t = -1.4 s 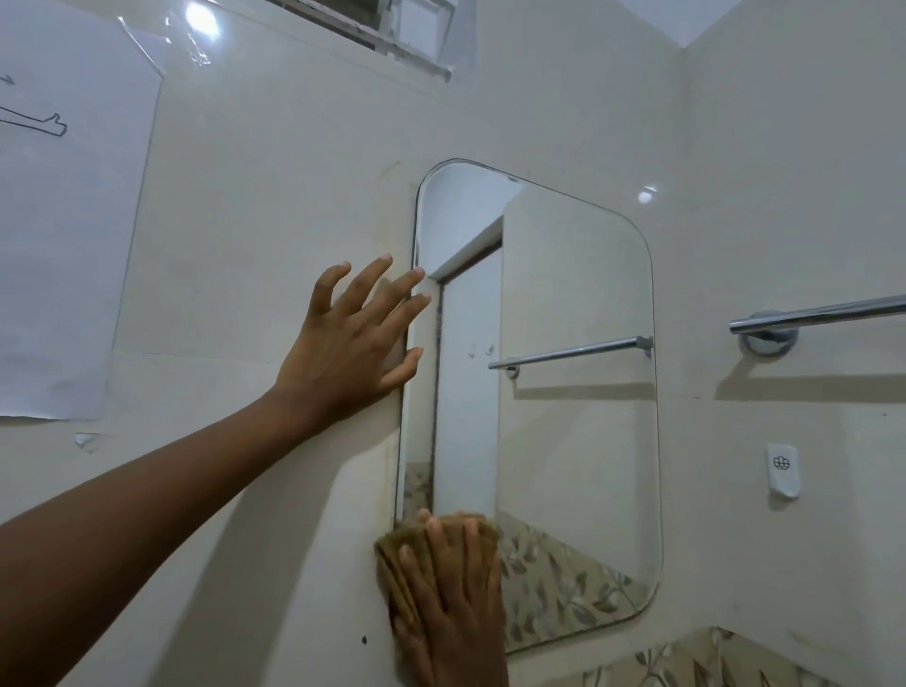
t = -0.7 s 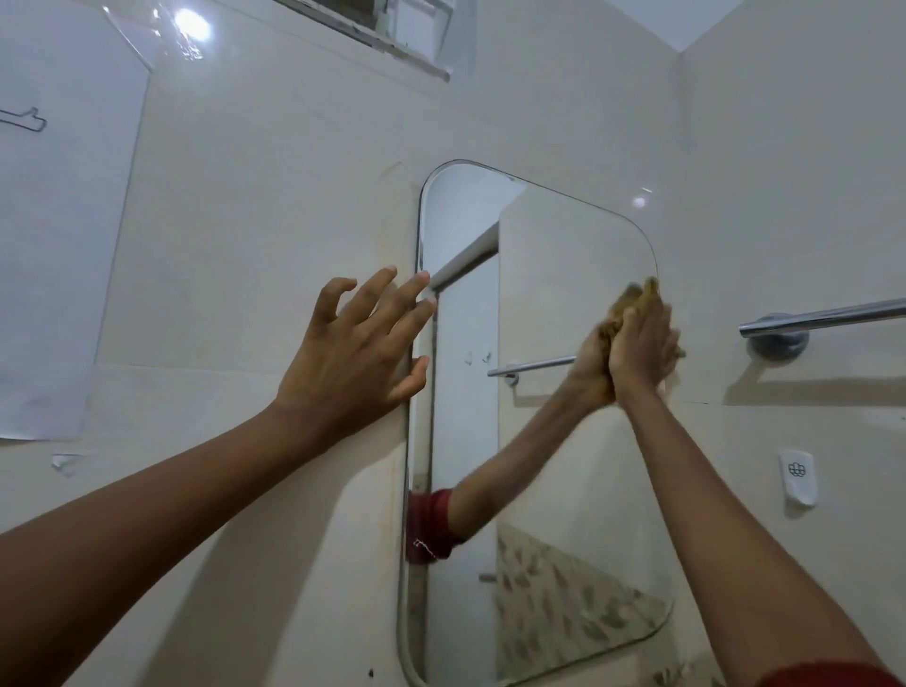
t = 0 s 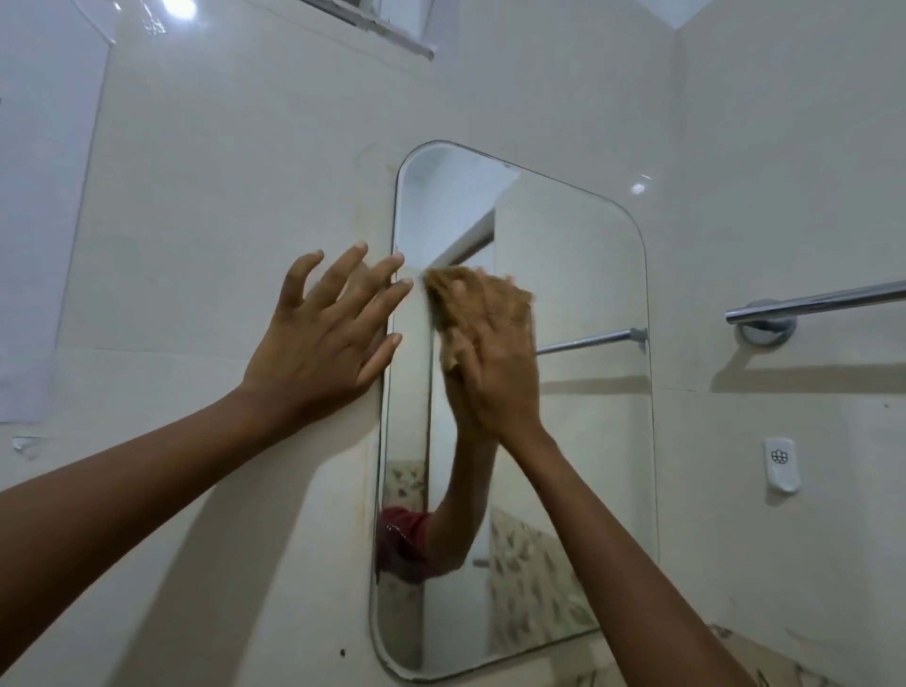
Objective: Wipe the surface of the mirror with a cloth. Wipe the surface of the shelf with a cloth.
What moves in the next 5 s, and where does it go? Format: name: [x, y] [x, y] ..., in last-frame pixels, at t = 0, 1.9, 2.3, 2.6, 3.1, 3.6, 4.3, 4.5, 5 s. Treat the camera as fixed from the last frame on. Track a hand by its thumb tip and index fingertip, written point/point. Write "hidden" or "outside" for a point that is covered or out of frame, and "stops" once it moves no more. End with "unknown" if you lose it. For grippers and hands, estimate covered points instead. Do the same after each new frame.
olive-brown cloth: [460, 295] hidden outside outside outside outside outside outside outside
left hand: [389, 327]/[390, 273] [385, 341]/[396, 289] outside outside outside outside outside outside outside

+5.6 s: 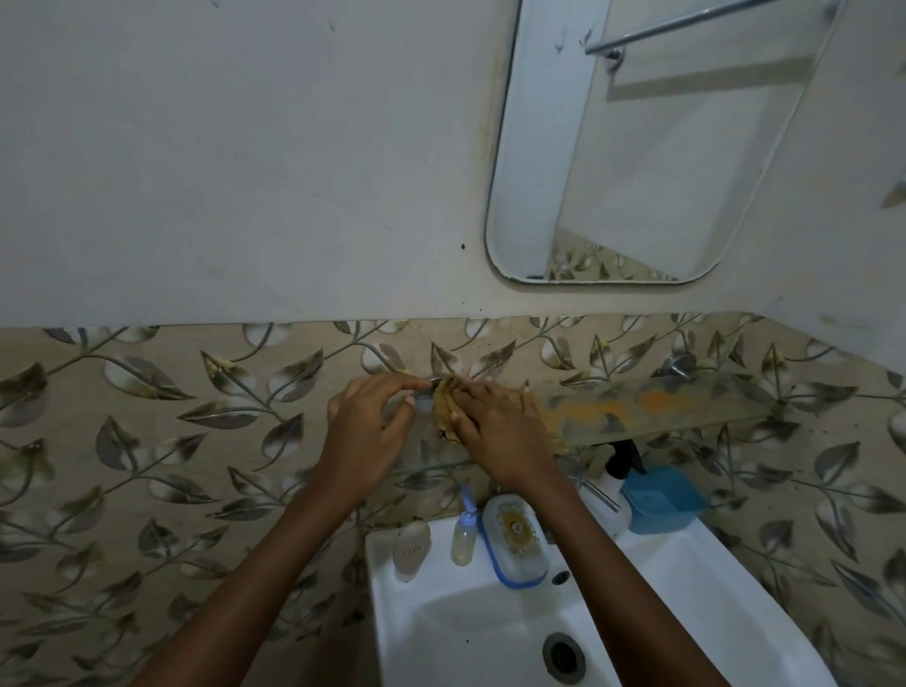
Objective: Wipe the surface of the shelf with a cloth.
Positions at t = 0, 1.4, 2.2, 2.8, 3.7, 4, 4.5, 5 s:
olive-brown cloth: [460, 408] [586, 387] [645, 383] [714, 385] [706, 367] [697, 375] [655, 379] [588, 387]
left hand: [409, 397]/[430, 383] [479, 396]/[497, 392] [478, 401]/[497, 394] [490, 391]/[507, 388] [511, 395]/[525, 400] [500, 396]/[517, 400] [501, 414]/[520, 415] [441, 418]/[467, 413]
right hand: [454, 409]/[451, 384] [601, 396]/[583, 383] [658, 386]/[635, 368] [722, 390]/[704, 383] [707, 373]/[704, 374] [698, 385]/[697, 393] [649, 379]/[638, 374] [583, 384]/[583, 379]

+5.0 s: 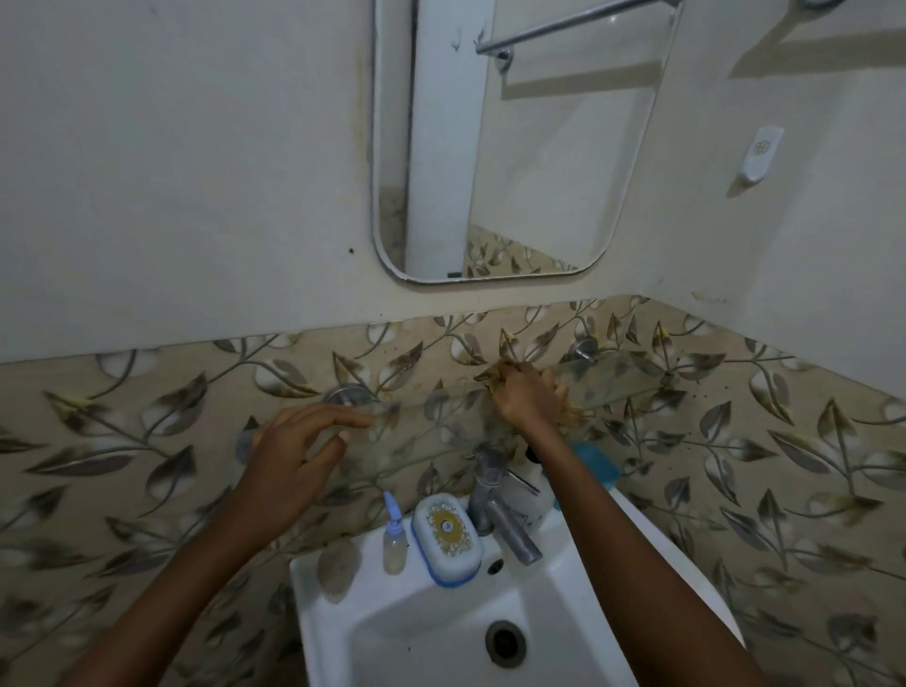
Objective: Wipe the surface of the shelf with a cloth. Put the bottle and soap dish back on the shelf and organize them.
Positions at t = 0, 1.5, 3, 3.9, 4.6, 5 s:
olive-brown cloth: [501, 380] [215, 469] [607, 458] [567, 470] stops
left hand: [345, 432]/[373, 423] [165, 476]/[212, 490] [598, 466]/[602, 456] [589, 535]/[586, 484] [346, 582]/[324, 535] [345, 573]/[340, 546]
right hand: [497, 377]/[498, 372] [192, 486]/[171, 459] [621, 457]/[609, 438] [609, 487]/[606, 456] [409, 564]/[423, 515] [379, 562]/[400, 518]

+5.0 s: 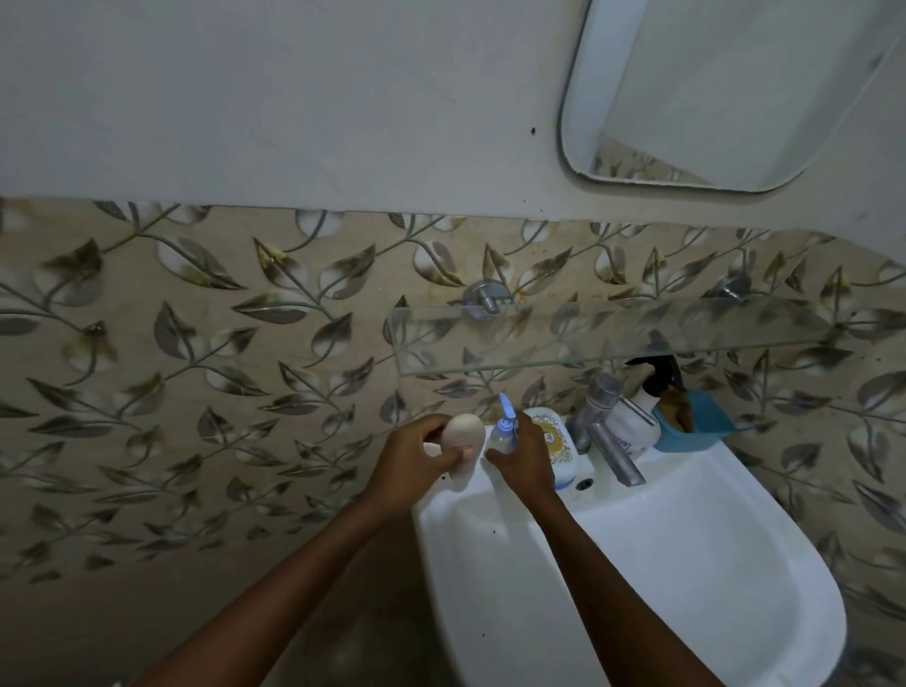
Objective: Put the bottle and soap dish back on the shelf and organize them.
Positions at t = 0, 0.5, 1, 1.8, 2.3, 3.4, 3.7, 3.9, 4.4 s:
beige squeeze bottle: [462, 445] [462, 313] [445, 285] [462, 284] [453, 286] stops
small clear bottle with blue pump: [504, 432] [515, 430] [580, 303] [530, 276] stops
white and blue soap dish: [552, 443] [552, 443] [552, 443] [552, 443] [546, 448] [647, 328] [594, 310] [597, 309] [626, 320]
left hand: [469, 451]/[468, 427] [471, 318]/[466, 285] [455, 286]/[449, 265] [465, 320]/[453, 243] [498, 446]/[516, 430] [572, 352]/[593, 343] [560, 346]/[584, 335] [561, 340]/[585, 331] [601, 432]/[620, 433]
right hand: [485, 453]/[506, 421] [493, 443]/[507, 434] [536, 330]/[552, 326] [501, 311]/[517, 270] [554, 454]/[561, 435] [629, 342]/[669, 304] [577, 318]/[613, 287] [576, 317]/[616, 287] [695, 419]/[685, 426]

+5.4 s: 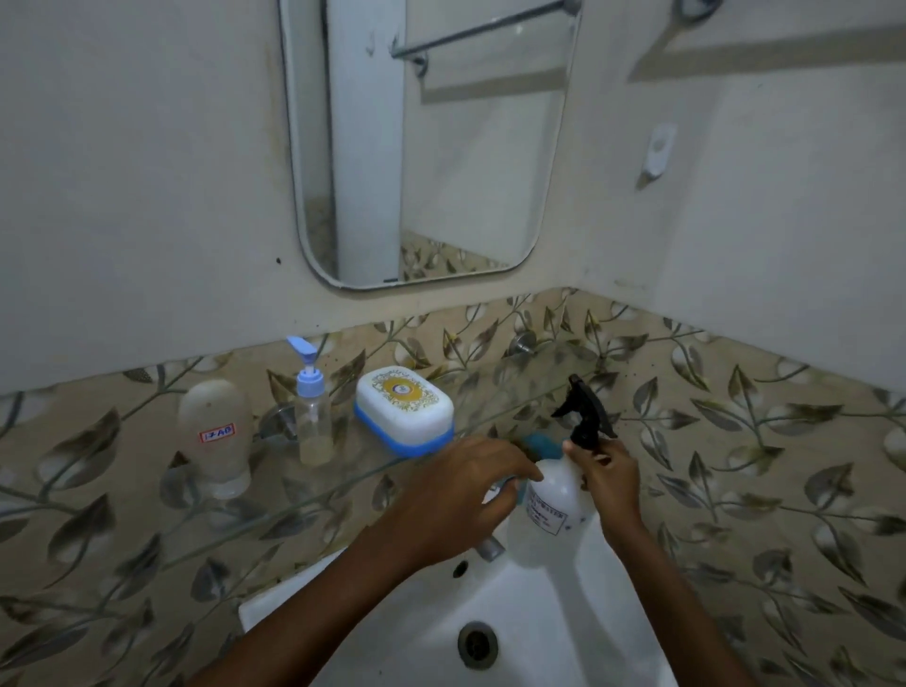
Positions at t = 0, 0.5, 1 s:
white spray bottle with black trigger: [561, 487] [590, 330] [586, 313]
left hand: [512, 475]/[535, 473] [477, 355]/[494, 352] [459, 338]/[475, 339]
right hand: [565, 445]/[574, 445] [591, 289]/[600, 293] [573, 284]/[578, 294]

